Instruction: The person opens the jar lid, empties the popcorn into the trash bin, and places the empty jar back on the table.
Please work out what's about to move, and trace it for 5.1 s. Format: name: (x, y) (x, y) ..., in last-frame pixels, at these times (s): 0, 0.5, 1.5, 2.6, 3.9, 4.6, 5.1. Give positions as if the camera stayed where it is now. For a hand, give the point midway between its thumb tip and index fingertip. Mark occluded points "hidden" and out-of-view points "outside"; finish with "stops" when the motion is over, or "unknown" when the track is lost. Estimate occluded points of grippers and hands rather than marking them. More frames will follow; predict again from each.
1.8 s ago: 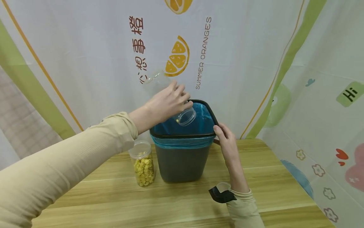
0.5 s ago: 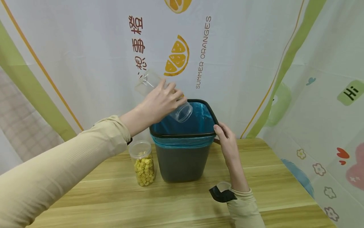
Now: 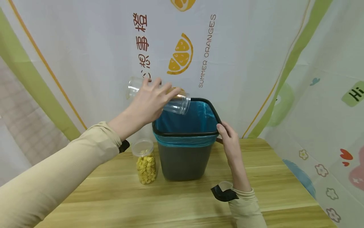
empty clear plastic jar: (159, 96) (148, 99) (127, 111) (115, 138) (120, 151) stops
left hand: (168, 96) (158, 97) (125, 112) (113, 137) (117, 146) stops

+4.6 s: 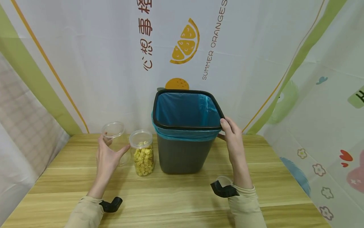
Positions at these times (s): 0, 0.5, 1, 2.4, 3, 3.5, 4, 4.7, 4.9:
left hand: (113, 139) (111, 138) (106, 135) (130, 143) (135, 144) (139, 148) (140, 150) (140, 147) (140, 146)

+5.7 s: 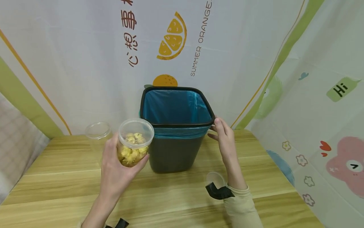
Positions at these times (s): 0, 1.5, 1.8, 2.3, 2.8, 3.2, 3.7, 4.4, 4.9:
clear jar of popcorn: (134, 146) (163, 154) (162, 155) (159, 156) (157, 156) (156, 158) (153, 158) stops
clear round jar lid: (136, 132) (179, 143) (181, 145) (182, 146) (183, 149) (186, 150) stops
left hand: (132, 146) (163, 152) (163, 153) (162, 154) (162, 156) (165, 158) stops
right hand: (211, 117) (223, 120) (218, 124) (196, 138) (185, 144) (183, 146) stops

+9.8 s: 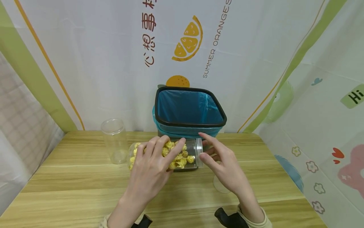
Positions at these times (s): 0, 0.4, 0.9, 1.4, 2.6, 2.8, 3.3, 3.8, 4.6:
clear round jar lid: (200, 152) (198, 151) (197, 150) (198, 150) (199, 150) (201, 150) (206, 151) (212, 156) (207, 168)
right hand: (196, 143) (194, 147) (194, 148) (194, 149) (196, 153) (198, 152) (203, 151) (208, 154) (200, 167)

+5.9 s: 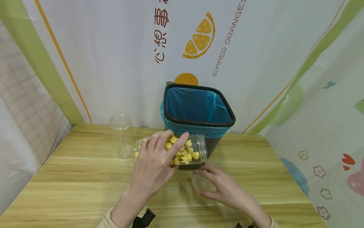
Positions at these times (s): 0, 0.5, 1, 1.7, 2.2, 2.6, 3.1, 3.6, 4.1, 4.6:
clear round jar lid: (203, 182) (202, 184) (201, 187) (201, 190) stops
right hand: (194, 184) (194, 187) (194, 189) (194, 194) (194, 195) (193, 193) (193, 186) (197, 173) (203, 165) (213, 157)

